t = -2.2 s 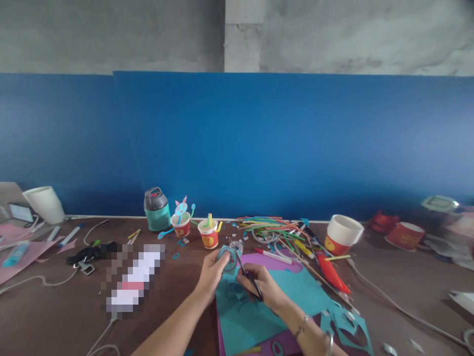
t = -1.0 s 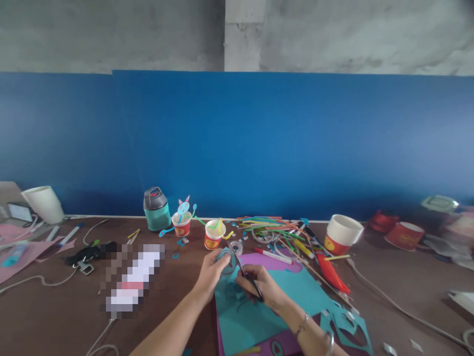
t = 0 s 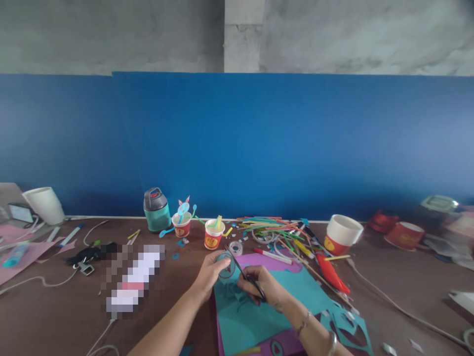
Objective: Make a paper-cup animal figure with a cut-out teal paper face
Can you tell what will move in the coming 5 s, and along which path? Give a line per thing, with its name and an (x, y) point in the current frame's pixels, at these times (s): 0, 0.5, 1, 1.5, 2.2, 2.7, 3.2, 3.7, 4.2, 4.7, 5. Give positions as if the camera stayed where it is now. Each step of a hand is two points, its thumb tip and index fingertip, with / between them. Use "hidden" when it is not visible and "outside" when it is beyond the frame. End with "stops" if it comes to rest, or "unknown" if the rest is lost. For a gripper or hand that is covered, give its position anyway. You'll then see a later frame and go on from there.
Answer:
teal paper face cut-out: (226, 265) (226, 267) (225, 255) (226, 256) stops

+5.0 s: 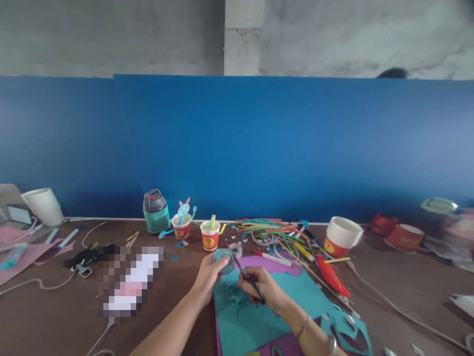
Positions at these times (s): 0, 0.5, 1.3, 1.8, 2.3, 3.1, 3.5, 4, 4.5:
left hand: (233, 257)/(231, 261) (234, 258)/(231, 263) (238, 260)/(232, 271) (235, 257)/(231, 267) (235, 258)/(230, 270) (234, 256)/(230, 266) (235, 260)/(229, 269) (236, 260)/(232, 267) (236, 259)/(232, 265)

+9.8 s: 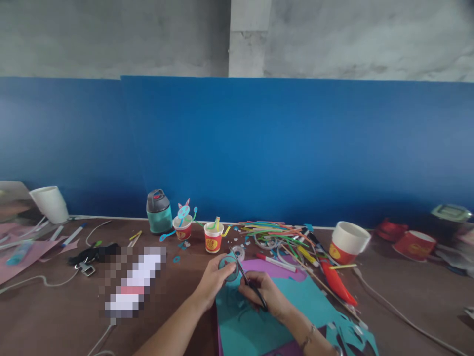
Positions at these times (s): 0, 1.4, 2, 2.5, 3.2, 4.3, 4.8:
right hand: (235, 291)/(244, 293) (235, 290)/(243, 293) (235, 291)/(243, 293) (235, 290)/(244, 292) (235, 291)/(243, 293) (242, 295)/(246, 298) (239, 279)/(246, 283)

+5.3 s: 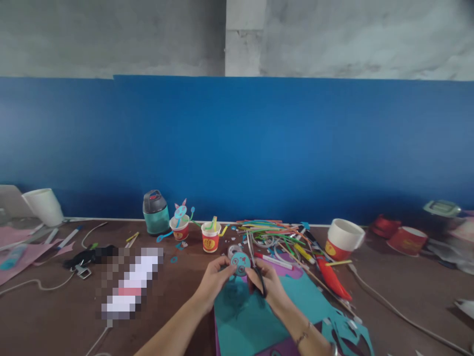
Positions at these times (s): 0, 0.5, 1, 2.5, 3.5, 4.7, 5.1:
black-handled scissors: (255, 267) (247, 274) (250, 270) (246, 277) (246, 276) (256, 268) (253, 297)
teal paper face cut-out: (240, 263) (231, 259) (235, 264) (229, 260) (229, 260) (220, 257) (214, 257)
left hand: (240, 264)/(234, 272) (235, 257)/(230, 265) (238, 264)/(236, 269) (234, 257)/(230, 265) (234, 258)/(230, 263) (224, 255)/(224, 255) (217, 255)/(217, 254)
right hand: (242, 270)/(246, 275) (235, 277)/(239, 281) (238, 273)/(243, 278) (234, 285)/(239, 286) (234, 283)/(241, 287) (243, 283)/(245, 267) (258, 338)/(248, 292)

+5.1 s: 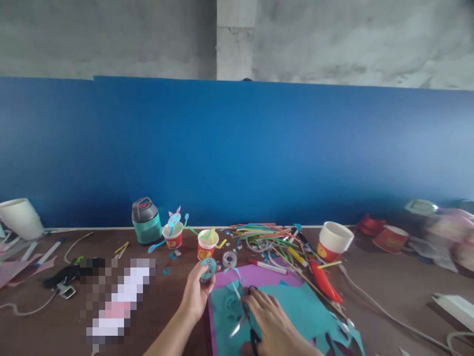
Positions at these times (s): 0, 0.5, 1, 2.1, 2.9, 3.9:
black-handled scissors: (247, 314) (261, 291) (258, 305) stops
teal paper face cut-out: (208, 268) (216, 259) (214, 255) (224, 262) (231, 258) (248, 256)
curled teal paper scraps: (233, 309) (233, 309) (233, 309) hidden hidden (234, 284)
left hand: (211, 265)/(211, 264) (217, 264)/(219, 258) (217, 268)/(217, 260) (229, 275)/(230, 271) (225, 270)/(229, 266) (230, 282)/(229, 259)
right hand: (253, 348)/(243, 299) (271, 300)/(267, 285) (257, 297)/(252, 283) (245, 287)/(240, 273) (237, 272)/(241, 278) (230, 283)/(236, 289)

